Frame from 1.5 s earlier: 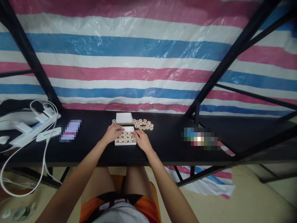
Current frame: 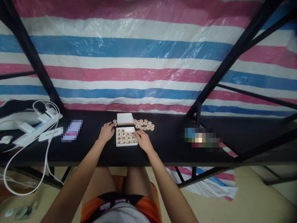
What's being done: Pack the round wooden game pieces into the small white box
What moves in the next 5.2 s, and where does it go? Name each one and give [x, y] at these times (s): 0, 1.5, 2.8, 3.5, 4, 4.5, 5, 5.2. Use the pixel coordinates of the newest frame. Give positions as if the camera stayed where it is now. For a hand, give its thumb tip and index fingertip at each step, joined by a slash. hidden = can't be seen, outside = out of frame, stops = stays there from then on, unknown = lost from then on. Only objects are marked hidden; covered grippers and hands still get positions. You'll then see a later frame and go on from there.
round wooden piece with black character: [114, 125] [125, 131] hidden hidden hidden hidden hidden hidden
round wooden piece with black character: [115, 121] [115, 121] [115, 125] [125, 127] [127, 128] hidden hidden hidden
left hand: [113, 128]/[115, 124] [126, 131]/[127, 133] [116, 126]/[116, 126] [125, 130]/[125, 128] [126, 130]/[127, 127] [120, 127]/[120, 128] stops
right hand: [136, 132]/[133, 134] [135, 133]/[133, 133] [135, 131]/[129, 131] [129, 132]/[126, 128] [130, 130]/[129, 130] [133, 133]/[133, 132] stops

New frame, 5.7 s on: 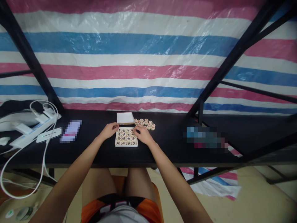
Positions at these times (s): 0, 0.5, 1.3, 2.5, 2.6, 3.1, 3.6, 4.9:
round wooden piece with red character: hidden hidden [139, 127] [139, 128] [140, 127] [132, 130] [132, 130] hidden
right hand: [134, 130]/[132, 132] [136, 129]/[133, 130] [140, 129]/[138, 128] [140, 129]/[138, 129] [140, 128]/[139, 128] [132, 131]/[130, 132] [138, 128]/[134, 127] [134, 134]/[134, 136]

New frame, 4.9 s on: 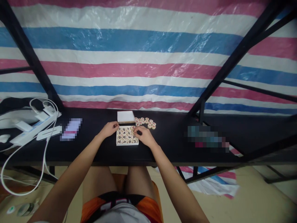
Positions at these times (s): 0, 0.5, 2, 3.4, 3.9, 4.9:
round wooden piece with red character: hidden hidden hidden [147, 127] [137, 132] [131, 135]
right hand: [135, 133]/[134, 134] [133, 133]/[133, 134] [134, 133]/[133, 135] [147, 129]/[147, 128] [135, 135]/[135, 133] [130, 138]/[129, 139]

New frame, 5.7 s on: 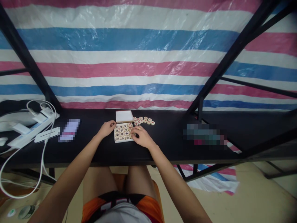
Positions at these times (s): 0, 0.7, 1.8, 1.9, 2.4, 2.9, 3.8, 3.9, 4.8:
round wooden piece with red character: [149, 123] [149, 123] [149, 123] [148, 124] [135, 131] [132, 132] hidden hidden hidden
right hand: [132, 135]/[130, 135] [132, 136]/[130, 134] [147, 128]/[147, 124] [147, 129]/[146, 124] [136, 132]/[131, 133] [136, 134]/[131, 137] [151, 127]/[152, 126] [152, 126]/[153, 123] [151, 127]/[152, 125]

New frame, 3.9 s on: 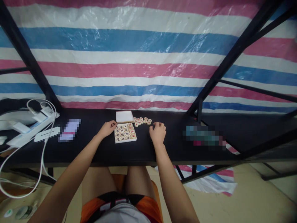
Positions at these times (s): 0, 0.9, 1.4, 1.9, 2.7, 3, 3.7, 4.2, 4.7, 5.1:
round wooden piece with red character: [153, 126] [151, 127] [133, 129] [129, 134] hidden hidden hidden hidden hidden hidden
round wooden piece with red character: [145, 122] [145, 122] [145, 122] [145, 122] [145, 124] [144, 126] [144, 127] [131, 129] [126, 132] [126, 131]
round wooden piece with red character: [149, 123] [149, 123] [149, 123] [149, 123] hidden hidden hidden [133, 131] [128, 136] [127, 136]
right hand: [152, 127]/[154, 124] [151, 128]/[152, 126] [133, 132]/[132, 130] [128, 138]/[129, 139] [143, 127]/[145, 122] [145, 128]/[144, 125] [145, 129]/[144, 127] [132, 133]/[129, 131] [128, 137]/[125, 137] [128, 137]/[125, 136]

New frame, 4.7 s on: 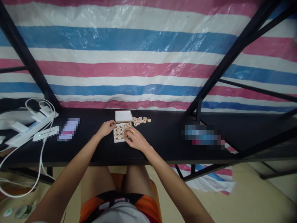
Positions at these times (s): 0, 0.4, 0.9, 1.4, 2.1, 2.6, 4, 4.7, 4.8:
round wooden piece with red character: [135, 124] [135, 124] [135, 124] [135, 124] [135, 124] [136, 127] [125, 135] hidden hidden
right hand: [127, 137]/[123, 137] [127, 136]/[124, 135] [125, 141]/[122, 141] [123, 143]/[120, 141] [136, 129]/[135, 122] [136, 130]/[136, 128] [124, 139]/[123, 136] [133, 129]/[129, 127] [141, 125]/[139, 121]

